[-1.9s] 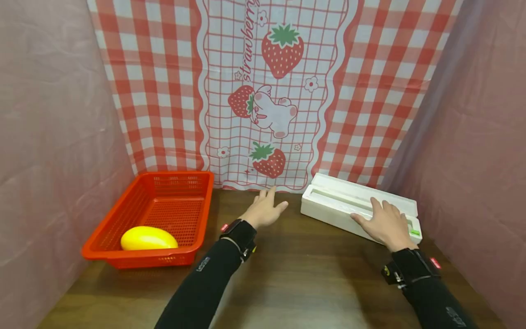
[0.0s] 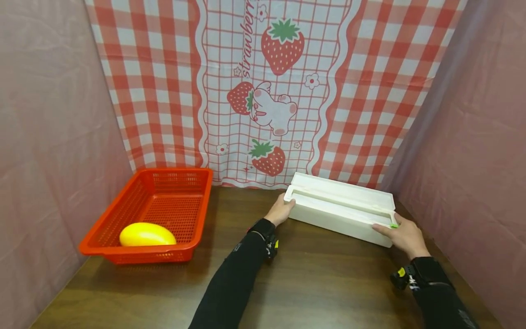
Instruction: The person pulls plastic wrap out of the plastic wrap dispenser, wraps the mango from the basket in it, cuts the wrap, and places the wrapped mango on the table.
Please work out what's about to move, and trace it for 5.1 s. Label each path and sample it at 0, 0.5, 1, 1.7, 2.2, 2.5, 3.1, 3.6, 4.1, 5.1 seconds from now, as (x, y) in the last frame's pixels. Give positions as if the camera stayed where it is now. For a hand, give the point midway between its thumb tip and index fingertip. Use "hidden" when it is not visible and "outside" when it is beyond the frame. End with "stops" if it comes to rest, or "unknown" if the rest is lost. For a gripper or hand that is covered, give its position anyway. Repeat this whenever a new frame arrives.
white plastic wrap dispenser: (340, 209) (325, 206) (305, 201) (287, 198) (278, 196) stops
left hand: (294, 195) (280, 195) (262, 195) (245, 196) (238, 196) (236, 195) (237, 193) (250, 194) (249, 192) (245, 192)
right hand: (390, 217) (368, 212) (347, 206) (329, 200) (321, 198) unknown

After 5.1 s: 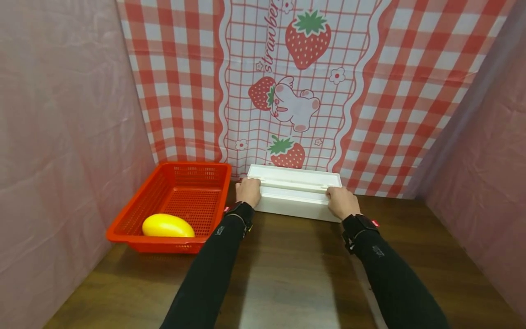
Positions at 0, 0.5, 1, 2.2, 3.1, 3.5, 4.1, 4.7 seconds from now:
left hand: (263, 188) (263, 187) (263, 186) (263, 181) (262, 177) (263, 175) (262, 172) (262, 170)
right hand: (334, 198) (332, 194) (334, 192) (334, 186) (335, 183) (336, 182) (338, 180) (339, 179)

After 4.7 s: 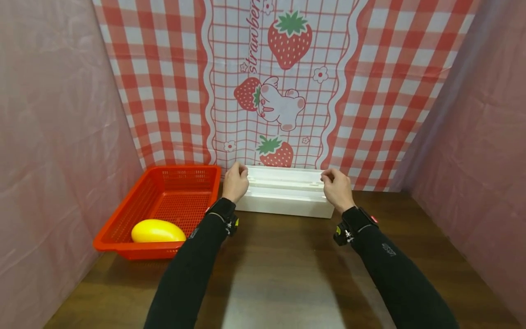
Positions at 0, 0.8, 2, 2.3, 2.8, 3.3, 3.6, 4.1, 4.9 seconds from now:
left hand: (251, 170) (251, 168) (251, 163) (251, 162) (251, 160) (251, 158) (250, 157) (250, 155) (249, 153)
right hand: (327, 175) (328, 173) (330, 170) (330, 169) (331, 167) (331, 165) (332, 164) (333, 163) (335, 160)

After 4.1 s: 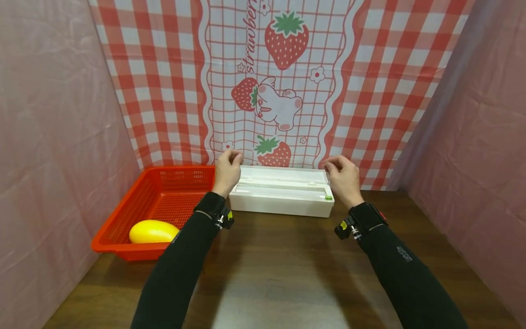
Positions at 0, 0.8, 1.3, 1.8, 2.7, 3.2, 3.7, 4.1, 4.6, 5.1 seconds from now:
left hand: (248, 155) (247, 153) (246, 151) (245, 149) (245, 147) (244, 146) (243, 145) (242, 144) stops
right hand: (330, 162) (332, 159) (333, 158) (334, 156) (335, 155) (336, 153) (336, 151) (337, 150) (338, 149) (340, 147)

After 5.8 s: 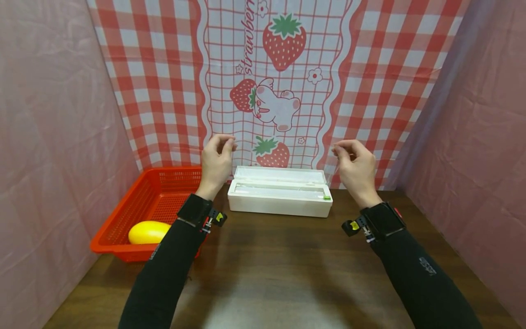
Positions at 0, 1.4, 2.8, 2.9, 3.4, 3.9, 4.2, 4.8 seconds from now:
left hand: (239, 140) (236, 137) (231, 135) (231, 136) (231, 134) (229, 137) (228, 139) (231, 154)
right hand: (340, 146) (344, 144) (348, 143) (348, 143) (351, 143) (353, 146) (353, 149) (349, 162)

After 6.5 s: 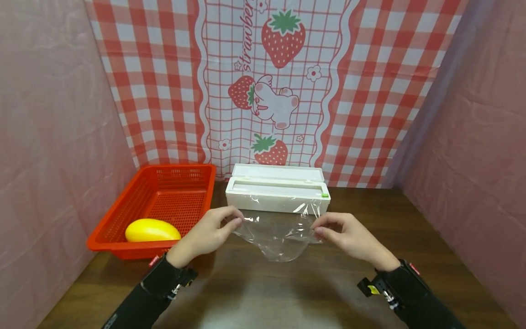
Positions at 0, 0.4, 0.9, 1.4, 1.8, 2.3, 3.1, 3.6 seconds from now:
clear plastic wrap sheet: (276, 228) (276, 237) (276, 245) (277, 249) (277, 249) (276, 248) (276, 250) (275, 253)
left hand: (249, 222) (250, 239) (247, 257) (243, 269) (241, 277) (235, 282) (235, 294) (235, 299)
right hand: (318, 230) (316, 250) (319, 275) (321, 287) (325, 294) (328, 297) (321, 299) (325, 307)

